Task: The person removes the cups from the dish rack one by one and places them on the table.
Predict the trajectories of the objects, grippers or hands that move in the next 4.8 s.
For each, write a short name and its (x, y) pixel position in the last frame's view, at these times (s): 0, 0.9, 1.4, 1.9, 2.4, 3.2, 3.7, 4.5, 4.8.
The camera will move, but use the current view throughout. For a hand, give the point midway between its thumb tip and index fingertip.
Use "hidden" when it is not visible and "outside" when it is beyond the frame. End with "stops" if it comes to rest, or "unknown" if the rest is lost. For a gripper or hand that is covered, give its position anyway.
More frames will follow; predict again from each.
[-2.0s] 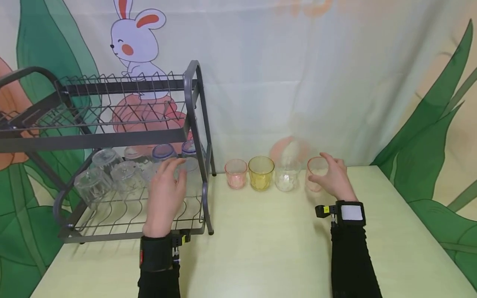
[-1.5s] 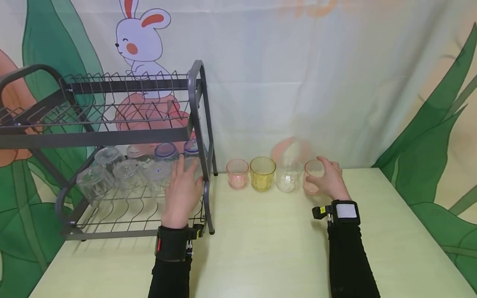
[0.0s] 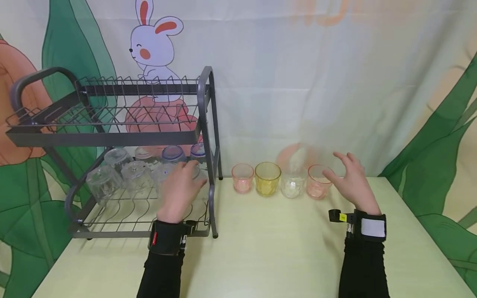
frosted textured glass: (194, 180) (177, 181) (205, 183) (219, 178) (252, 180) (263, 182) (266, 187) (240, 193) (239, 194)
left hand: (201, 168) (167, 167) (192, 171) (205, 172) (233, 176) (240, 179) (193, 168) (175, 168) (175, 167)
right hand: (313, 160) (293, 162) (266, 178) (260, 178) (260, 175) (265, 176) (257, 178) (232, 182) (230, 183)

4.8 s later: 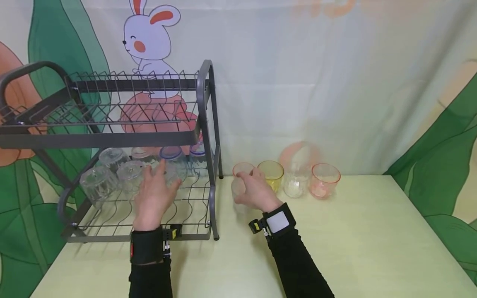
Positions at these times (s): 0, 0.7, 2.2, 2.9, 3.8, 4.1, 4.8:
clear faceted glass: (165, 176) (166, 177) (187, 190) (241, 183) (265, 183) (272, 186) (274, 196)
left hand: (174, 167) (174, 169) (182, 171) (224, 167) (250, 170) (257, 173) (252, 184)
right hand: (232, 183) (232, 177) (241, 175) (242, 176) (263, 172) (268, 176) (260, 183)

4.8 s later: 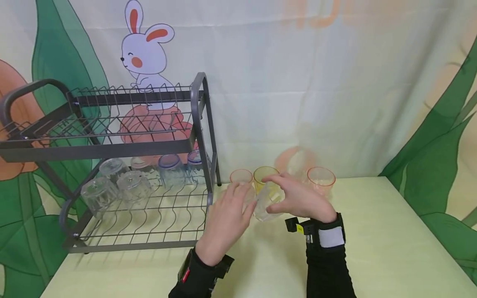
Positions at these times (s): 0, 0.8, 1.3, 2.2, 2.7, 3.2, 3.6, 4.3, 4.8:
clear faceted glass: (135, 189) (135, 189) (134, 189) (136, 188) (135, 187) (147, 196) (180, 215) (224, 206) (240, 208)
left hand: (249, 190) (161, 173) (150, 168) (150, 176) (146, 174) (157, 179) (177, 195) (214, 188) (230, 189)
right hand: (256, 189) (253, 189) (254, 189) (250, 189) (252, 181) (254, 182) (250, 185) (249, 180) (254, 174)

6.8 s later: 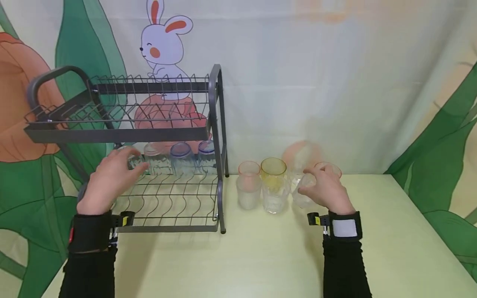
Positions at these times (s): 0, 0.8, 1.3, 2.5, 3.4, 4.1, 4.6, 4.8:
clear faceted glass: hidden (116, 181) (117, 181) (142, 175) (188, 188) (230, 186) (244, 183) (243, 182)
left hand: (152, 159) (132, 167) (132, 168) (148, 161) (175, 175) (214, 175) (226, 172) (227, 172)
right hand: (290, 177) (281, 181) (282, 181) (277, 172) (244, 181) (240, 185) (247, 181) (248, 180)

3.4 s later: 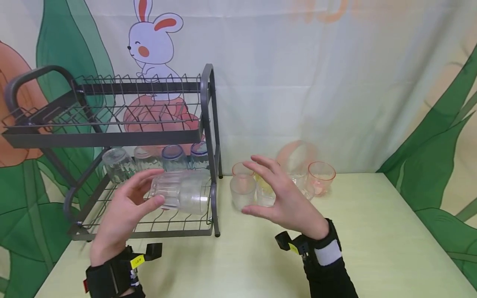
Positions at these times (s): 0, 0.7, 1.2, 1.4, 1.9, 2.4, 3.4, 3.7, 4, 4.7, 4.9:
clear faceted glass: (180, 192) (224, 189) (237, 185) (236, 184) (235, 187) (261, 185) (344, 187) (334, 198) (332, 201) (325, 200) (323, 199)
left hand: (167, 179) (207, 177) (220, 175) (221, 175) (220, 178) (231, 184) (196, 178) (191, 169) (194, 164) (199, 142) (200, 142)
right hand: (238, 183) (234, 187) (242, 183) (242, 182) (241, 184) (262, 178) (329, 176) (318, 183) (313, 185) (305, 187) (304, 187)

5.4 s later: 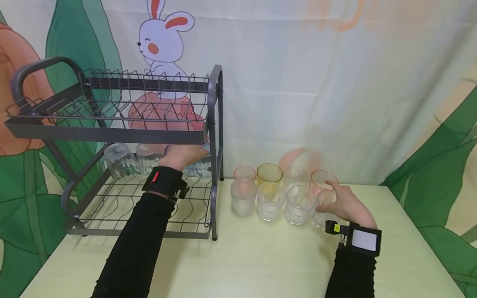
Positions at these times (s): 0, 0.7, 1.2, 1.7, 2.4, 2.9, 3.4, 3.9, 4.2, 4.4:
blue-bottomed glass: (201, 161) (203, 162) (200, 162) (198, 164) (181, 179) (196, 191) (246, 191) (256, 189) (262, 183) (268, 181)
left hand: (206, 147) (210, 147) (208, 148) (200, 148) (175, 167) (182, 180) (224, 183) (234, 182) (240, 178) (244, 176)
right hand: (306, 189) (324, 175) (324, 174) (316, 171) (296, 173) (277, 177) (262, 180) (255, 180) (261, 173) (265, 171)

